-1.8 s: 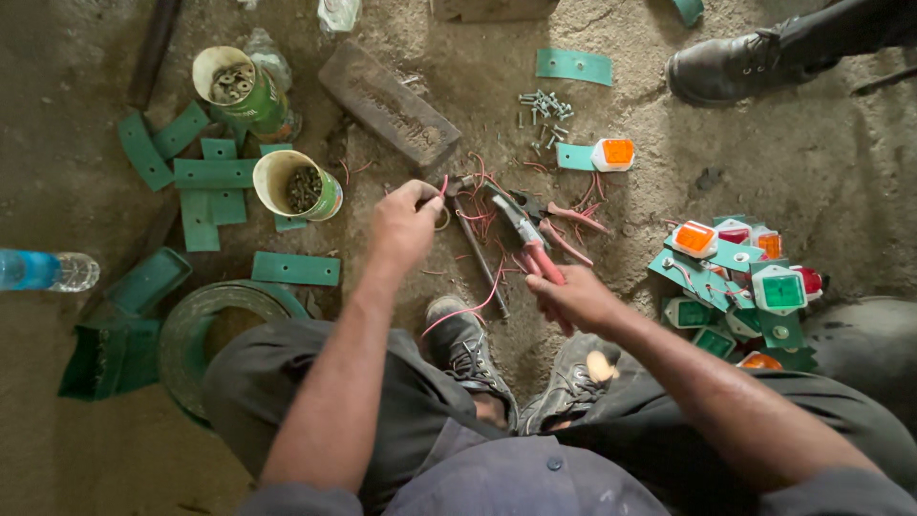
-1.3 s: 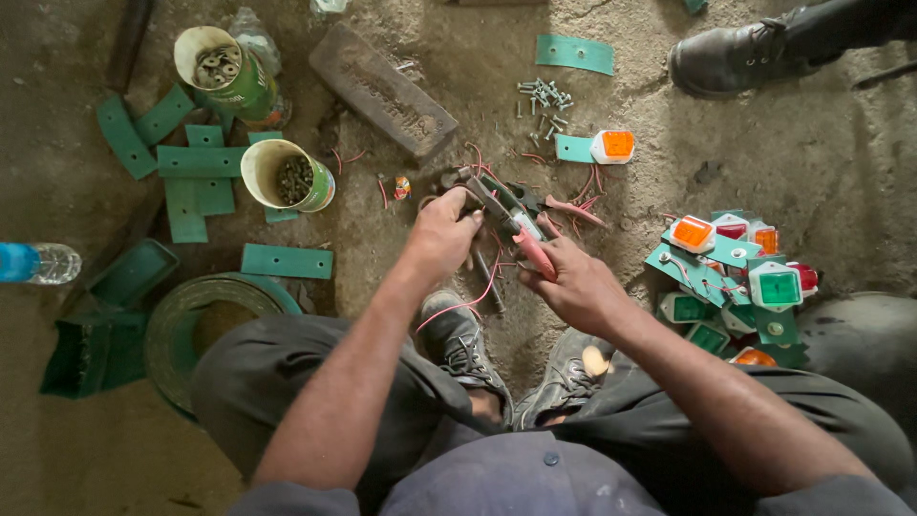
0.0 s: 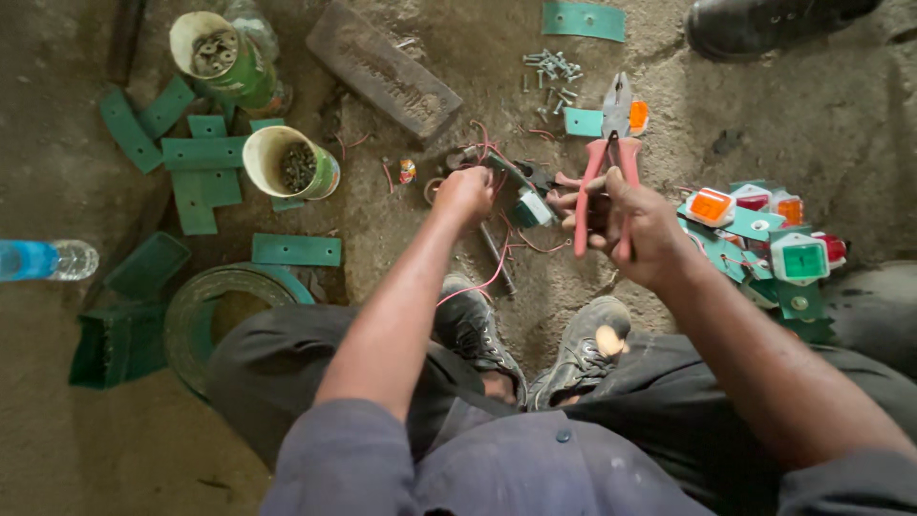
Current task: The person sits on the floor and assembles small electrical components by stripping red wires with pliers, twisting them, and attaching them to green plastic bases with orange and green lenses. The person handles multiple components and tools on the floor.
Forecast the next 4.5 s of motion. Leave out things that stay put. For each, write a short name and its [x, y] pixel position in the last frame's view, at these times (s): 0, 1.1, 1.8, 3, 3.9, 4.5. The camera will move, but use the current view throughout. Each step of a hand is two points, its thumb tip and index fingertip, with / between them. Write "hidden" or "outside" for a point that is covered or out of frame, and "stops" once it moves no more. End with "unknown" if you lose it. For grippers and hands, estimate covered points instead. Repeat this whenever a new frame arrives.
large pliers with red handles: [612, 155] [591, 173] [605, 157] [518, 221] [516, 214] [508, 238]
length of red wire: [496, 272] [498, 213] [519, 234] [446, 305] [481, 294] [440, 245]
left hand: [490, 187]/[487, 186] [489, 231]/[488, 235] [512, 235]/[519, 226] [483, 197]/[475, 188] [513, 210]/[490, 207] [448, 170]/[435, 168]
right hand: [613, 170]/[578, 174] [577, 204]/[554, 208] [564, 213]/[558, 207] [545, 265]/[528, 236] [533, 278]/[513, 263] [506, 276]/[501, 261]

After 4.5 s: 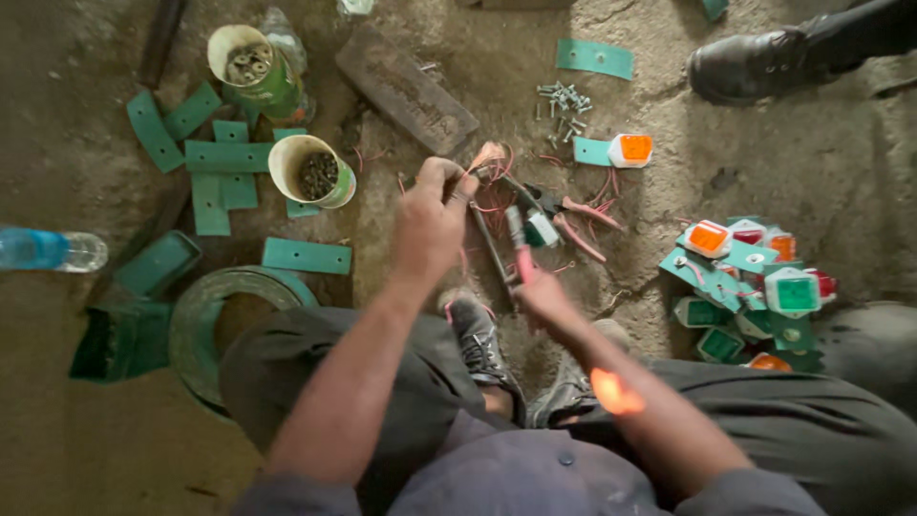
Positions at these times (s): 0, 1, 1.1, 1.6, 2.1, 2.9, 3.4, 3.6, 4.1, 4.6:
large pliers with red handles: [523, 258] [525, 333] stops
length of red wire: [464, 258] [480, 333] [555, 229] [595, 199] [387, 115] [448, 237] [588, 204] [447, 221] [590, 210] [446, 177]
left hand: [477, 187]/[464, 184] [536, 246]/[545, 236] [545, 238]/[546, 235] [579, 201]/[587, 192] [590, 181]/[589, 174] [579, 201]/[567, 197] [582, 210]/[593, 203] [576, 211]/[590, 206] [562, 221]/[581, 199] [582, 238]/[598, 229]
right hand: [519, 296]/[514, 281] [577, 250]/[574, 224] [603, 241]/[593, 225] [636, 208]/[638, 194] [647, 184]/[656, 171] [647, 167]/[642, 203] [629, 219]/[633, 173] [611, 222]/[622, 224] [625, 206]/[618, 239] [620, 242]/[598, 250]

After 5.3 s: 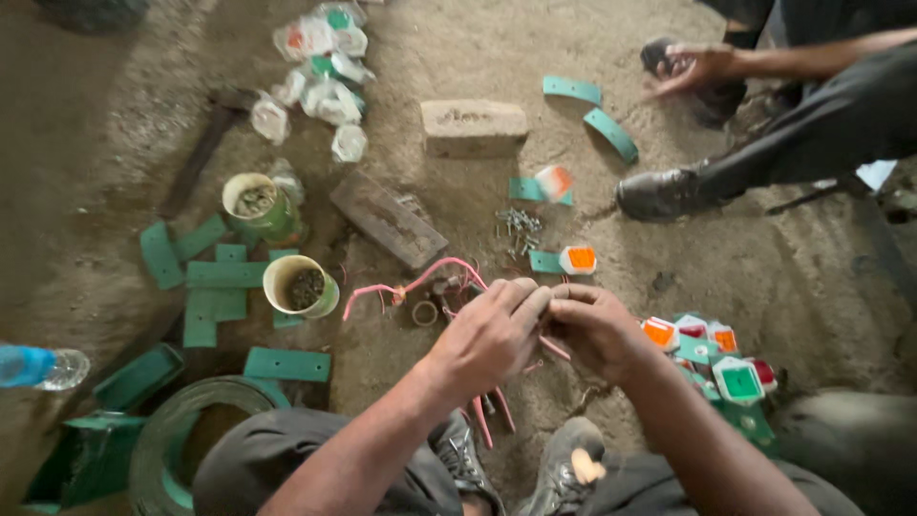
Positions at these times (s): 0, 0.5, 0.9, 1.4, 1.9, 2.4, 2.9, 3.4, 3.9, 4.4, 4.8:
large pliers with red handles: [487, 403] [487, 403] [487, 403] [487, 403] [487, 403] [487, 403] [487, 403] [487, 403] [490, 367] [494, 340] [484, 328]
length of red wire: [437, 267] [536, 319] [553, 415] [539, 402] [450, 232] [525, 406] [527, 323] [475, 302] [453, 283] [443, 292] [494, 287]
left hand: [541, 329]/[548, 292] [531, 318]/[537, 306] [539, 310]/[547, 307] [532, 307]/[537, 310] [527, 322]/[541, 312] [525, 319]/[529, 318] [529, 326]/[529, 320] [468, 310]/[469, 307] [457, 288]/[456, 279] [453, 282]/[459, 284] [470, 305]/[465, 299]
right hand: [558, 305]/[544, 304] [552, 323]/[544, 318] [556, 316]/[554, 311] [548, 321]/[550, 312] [557, 321]/[547, 320] [541, 334]/[546, 325] [537, 327]/[543, 315] [564, 288]/[556, 292] [489, 421]/[507, 391] [509, 395]/[492, 375] [506, 383]/[489, 350]

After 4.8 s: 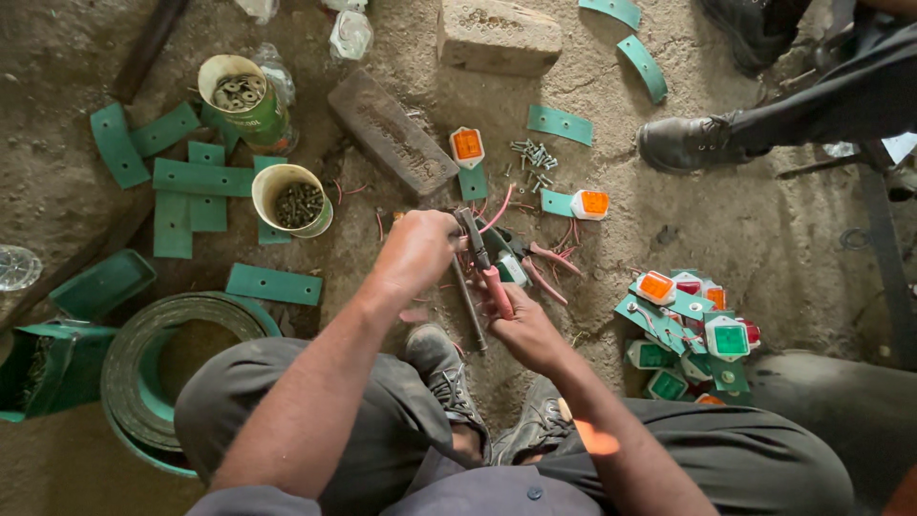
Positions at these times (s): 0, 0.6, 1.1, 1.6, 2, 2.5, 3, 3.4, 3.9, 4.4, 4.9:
large pliers with red handles: [487, 271] [502, 269] [504, 284] [528, 255] [506, 253] [513, 259] [507, 260] [525, 260] [505, 262] [513, 263] [504, 267]
length of red wire: [491, 222] [507, 193] [466, 229] [464, 224] [464, 217] [472, 253] [462, 251] [438, 225] [449, 297] [453, 231] [421, 223]
left hand: [464, 240]/[458, 233] [475, 224]/[485, 202] [458, 228]/[483, 211] [462, 210]/[465, 217] [471, 229]/[466, 222] [479, 233]/[485, 235] [452, 208]/[449, 221] [448, 239]/[444, 216] [459, 233]/[458, 236] [459, 235]/[455, 228] [481, 240]/[478, 232]
right hand: [493, 323]/[478, 288] [487, 308]/[483, 300] [490, 325]/[477, 326] [520, 318]/[505, 293] [521, 301]/[508, 259] [522, 279]/[516, 260] [526, 310]/[495, 270] [516, 311]/[502, 286] [506, 320]/[492, 281] [526, 303]/[519, 277] [514, 315]/[506, 280]

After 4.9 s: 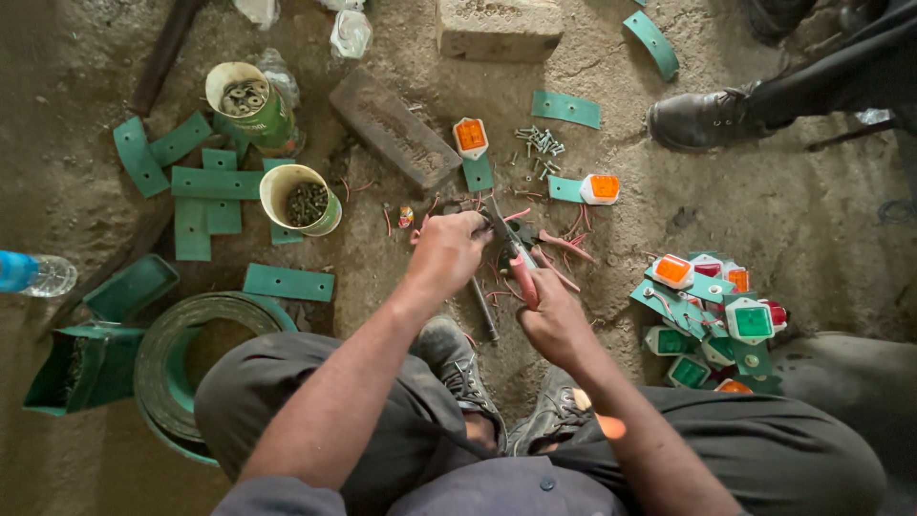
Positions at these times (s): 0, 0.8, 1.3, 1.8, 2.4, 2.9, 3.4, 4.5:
large pliers with red handles: [516, 258] [515, 259] [522, 252] [488, 247] [470, 312] [473, 328] stops
length of red wire: [433, 215] [424, 227] [515, 220] [439, 203] [470, 279] [471, 336] [401, 298] [517, 253]
left hand: [493, 231]/[490, 224] [490, 236]/[490, 225] [512, 256]/[490, 239] [502, 220]/[475, 226] [477, 189]/[485, 198] [492, 233]/[497, 244] [499, 244]/[495, 241] [505, 262]/[499, 259]
right hand: [528, 307]/[519, 272] [528, 297]/[521, 274] [527, 297]/[518, 274] [487, 298]/[467, 267] [471, 325]/[483, 301] [524, 245]/[496, 218] [526, 257]/[527, 254] [536, 254]/[549, 262]

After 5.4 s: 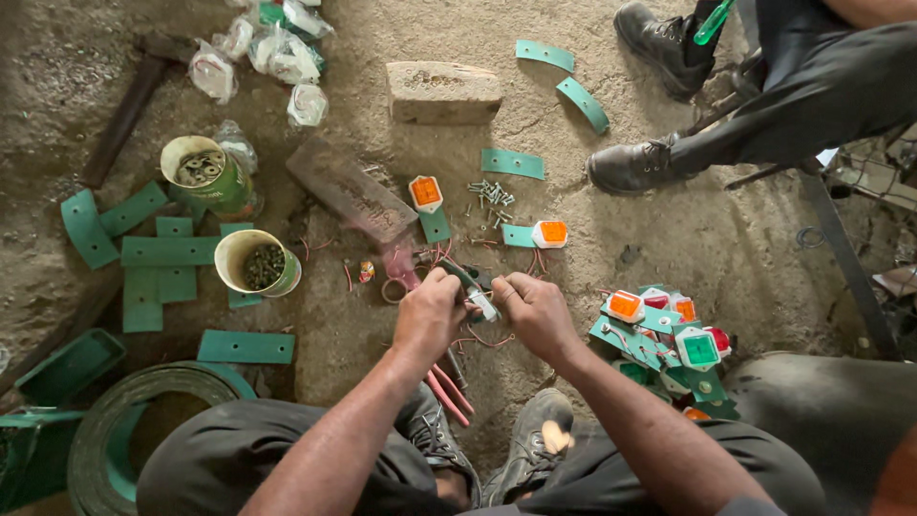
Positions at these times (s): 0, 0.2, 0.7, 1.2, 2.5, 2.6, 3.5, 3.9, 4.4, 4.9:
length of red wire: [403, 267] [397, 294] [366, 351] [381, 281] [378, 275] [393, 281] [440, 265] [442, 264] [445, 264] [495, 318]
left hand: [474, 305]/[458, 295] [480, 304]/[473, 290] [474, 303]/[460, 294] [473, 313]/[477, 308] [457, 304]/[460, 304] [460, 298]/[471, 295] [467, 304]/[471, 284] [487, 302]/[502, 277] [486, 308]/[501, 288] [501, 287]/[503, 296]
right hand: [496, 282]/[499, 298] [499, 280]/[500, 301] [502, 281]/[499, 305] [508, 292]/[497, 318] [488, 307]/[489, 316] [489, 304]/[486, 312] [592, 249]/[582, 200] [648, 227]/[637, 213] [517, 303]/[509, 301] [515, 296]/[508, 295]

